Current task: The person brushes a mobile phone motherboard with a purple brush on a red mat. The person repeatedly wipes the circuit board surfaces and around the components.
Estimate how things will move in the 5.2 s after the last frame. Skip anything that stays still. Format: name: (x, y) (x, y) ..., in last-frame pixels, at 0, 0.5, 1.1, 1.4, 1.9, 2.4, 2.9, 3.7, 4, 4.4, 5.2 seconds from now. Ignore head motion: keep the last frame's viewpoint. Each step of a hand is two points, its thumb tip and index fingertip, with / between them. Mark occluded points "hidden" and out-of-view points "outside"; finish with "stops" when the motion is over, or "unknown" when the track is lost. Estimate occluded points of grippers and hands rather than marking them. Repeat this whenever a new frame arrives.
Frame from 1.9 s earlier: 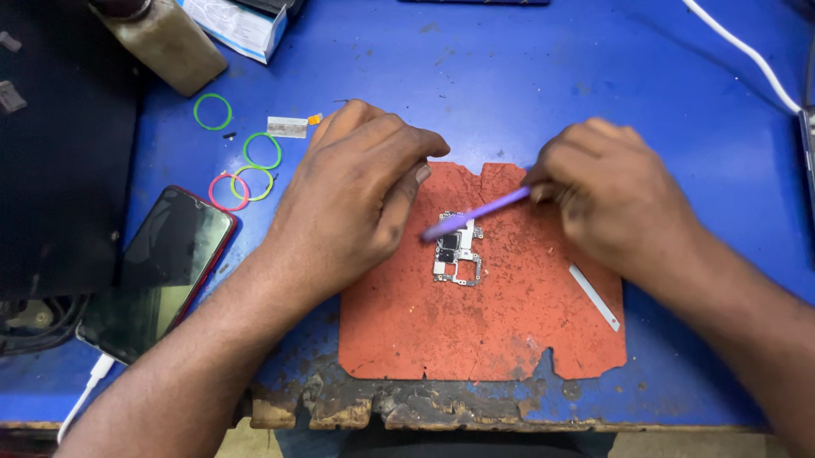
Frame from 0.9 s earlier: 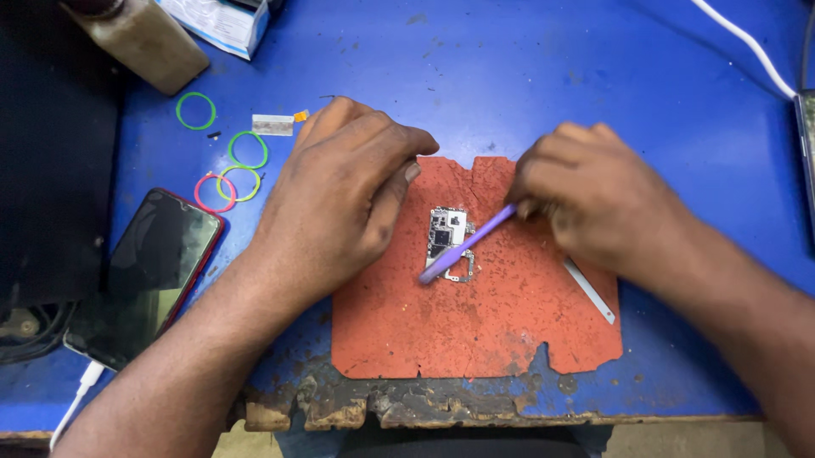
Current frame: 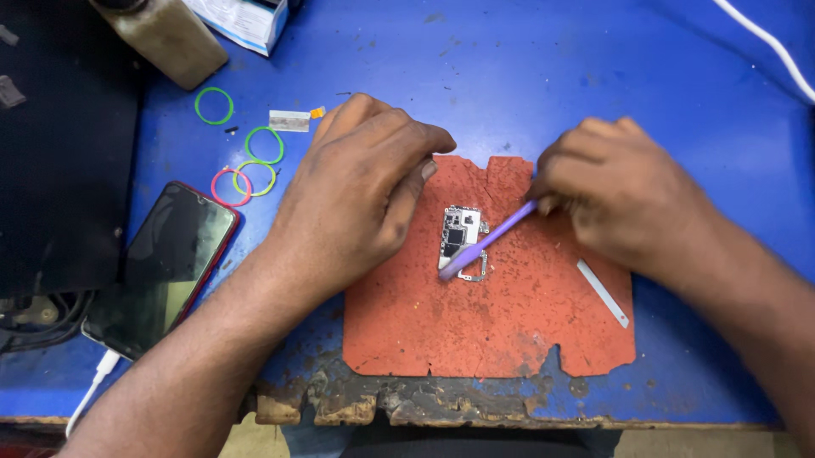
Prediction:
purple brush: (499, 232) (510, 197) (511, 192) (513, 191) (503, 215) (487, 233) (515, 197) (499, 216) (504, 199) (514, 190) (492, 228)
right hand: (561, 192)/(558, 188) (563, 168)/(561, 167) (555, 173)/(556, 176) (556, 173)/(554, 176) (560, 183)/(548, 189) (563, 184)/(544, 188) (565, 177)/(548, 181) (564, 182)/(548, 187) (573, 175)/(552, 179) (576, 168)/(557, 173) (557, 192)/(550, 192)

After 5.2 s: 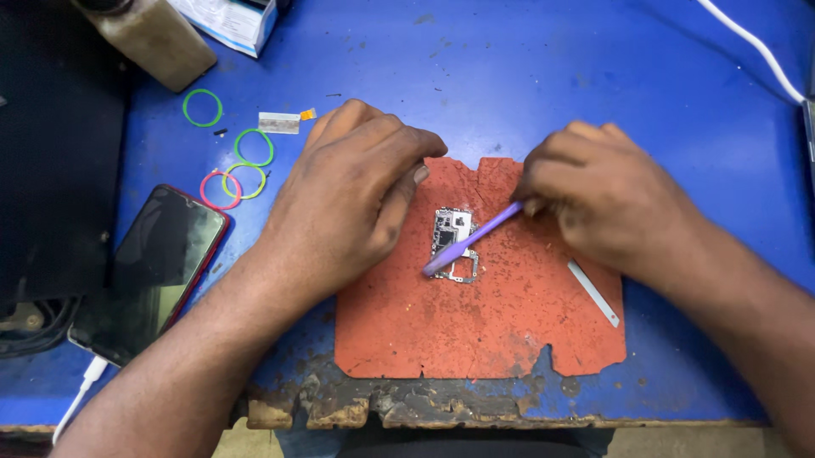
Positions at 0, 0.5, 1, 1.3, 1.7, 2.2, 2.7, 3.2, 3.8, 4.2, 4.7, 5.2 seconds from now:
purple brush: (486, 228) (520, 190) (514, 211) (511, 212) (506, 205) (504, 200) (515, 177) (570, 106) (538, 195) (543, 225) (499, 249) (500, 223)
mobile phone motherboard: (455, 246) (455, 246) (455, 246) (455, 246) (455, 246) (455, 246) (455, 246) (457, 241) (459, 255) stops
left hand: (413, 173)/(436, 149) (415, 176)/(438, 150) (411, 179)/(437, 152) (413, 180)/(438, 153) (415, 180)/(438, 154) (411, 179)/(439, 152) (403, 148)/(420, 129) (482, 289)/(421, 234) (422, 306)/(413, 227) (429, 306)/(429, 231) (436, 307)/(426, 229) (436, 305)/(425, 228)
right hand: (550, 191)/(543, 191) (558, 167)/(553, 164) (565, 188)/(552, 188) (564, 180)/(555, 181) (561, 176)/(550, 176) (558, 182)/(546, 187) (576, 143)/(573, 139) (621, 88)/(628, 82) (562, 177)/(575, 153) (565, 214)/(576, 193) (541, 235)/(563, 212) (537, 212)/(562, 195)

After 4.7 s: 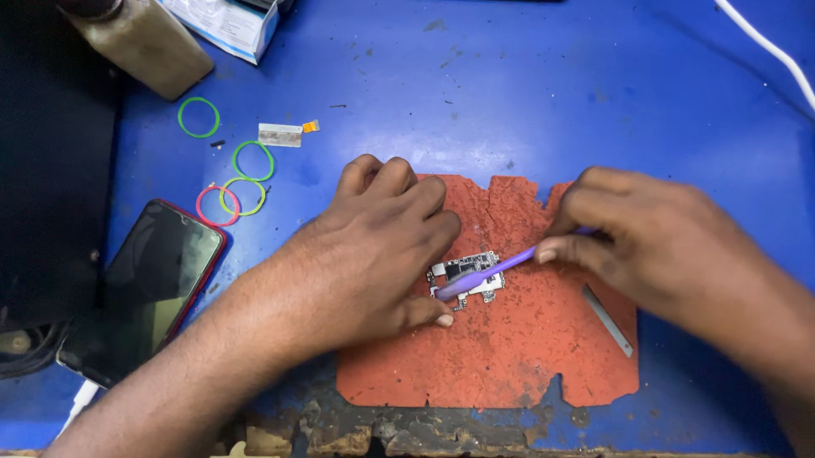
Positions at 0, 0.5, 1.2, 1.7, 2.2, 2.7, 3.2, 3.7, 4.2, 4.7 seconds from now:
purple brush: (502, 266) (504, 240) (497, 249) (530, 245) (490, 263) (512, 244) (483, 273) (529, 252) (483, 274) (521, 252)
left hand: (438, 327)/(429, 246) (437, 324)/(428, 245) (433, 326)/(420, 253) (435, 327)/(426, 251) (438, 331)/(431, 241) (436, 331)/(437, 233) stops
right hand: (546, 254)/(568, 230) (542, 230)/(568, 213) (544, 242)/(563, 221) (561, 243)/(573, 221) (538, 252)/(558, 229) (540, 239)/(563, 216) (532, 266)/(554, 239) (552, 251)/(571, 230) (534, 269)/(558, 242) (550, 251)/(563, 226)

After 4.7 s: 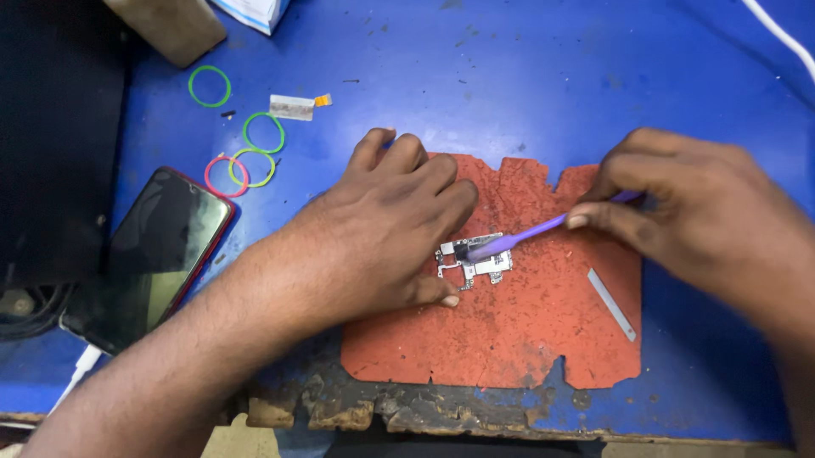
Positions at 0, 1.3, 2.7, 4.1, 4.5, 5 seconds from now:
purple brush: (534, 232) (525, 227) (503, 252) (506, 236) (533, 226) (509, 248)
left hand: (445, 304)/(448, 212) (442, 307)/(456, 205) (446, 309)/(456, 205) (443, 306)/(464, 196) stops
right hand: (563, 230)/(579, 206) (566, 223)/(582, 201) (557, 247)/(588, 222) (558, 238)/(578, 214) (566, 224)/(586, 204) (565, 240)/(586, 216)

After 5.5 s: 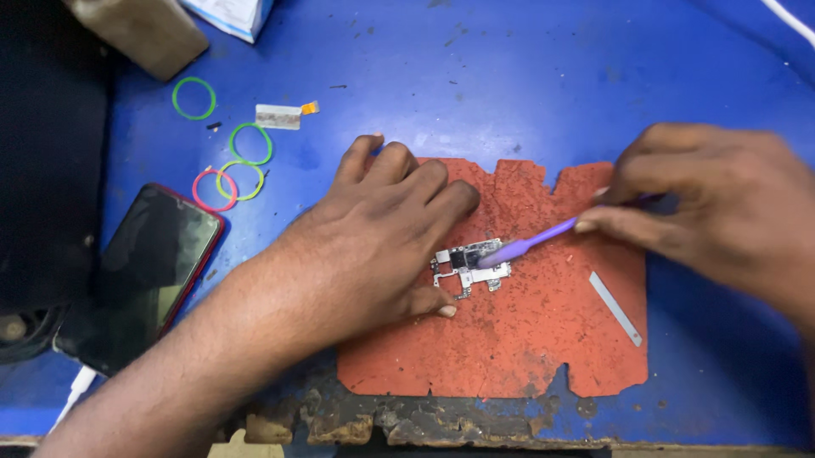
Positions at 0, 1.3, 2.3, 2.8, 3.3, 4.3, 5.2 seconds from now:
purple brush: (544, 235) (528, 229) (538, 235) (557, 240) (539, 243) (499, 265) (510, 251)
mobile phone motherboard: (471, 267) (473, 266) (475, 261) (474, 261) (479, 291) stops
left hand: (446, 314)/(462, 200) (442, 312)/(460, 205) (440, 306)/(450, 210) (436, 302)/(449, 217) (446, 303)/(471, 245) (429, 274)/(456, 237) (430, 287)/(477, 217)
right hand: (576, 231)/(592, 203) (571, 231)/(588, 204) (602, 214)/(604, 201) (596, 209)/(611, 190) (566, 225)/(588, 202) (560, 224)/(577, 216) (563, 223)/(580, 215)

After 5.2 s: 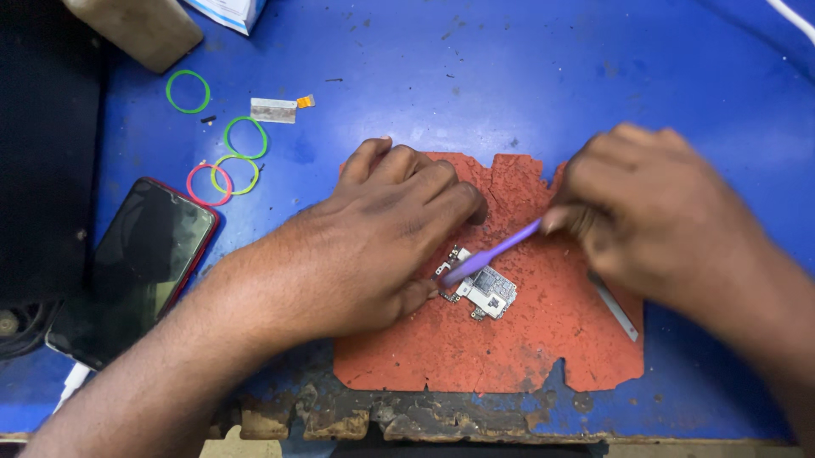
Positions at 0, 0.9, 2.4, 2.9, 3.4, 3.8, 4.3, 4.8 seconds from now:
purple brush: (504, 246) (495, 274) (519, 288) (531, 277) (541, 253) (513, 280) (519, 253) (536, 272)
left hand: (423, 283)/(472, 212) (426, 289)/(463, 243) stops
right hand: (558, 218)/(576, 209) (548, 236)/(567, 229) (592, 233)/(587, 236) (589, 234)/(599, 221) (584, 222)/(602, 208) (570, 233)/(586, 225) (578, 219)/(587, 216) (576, 234)/(591, 225)

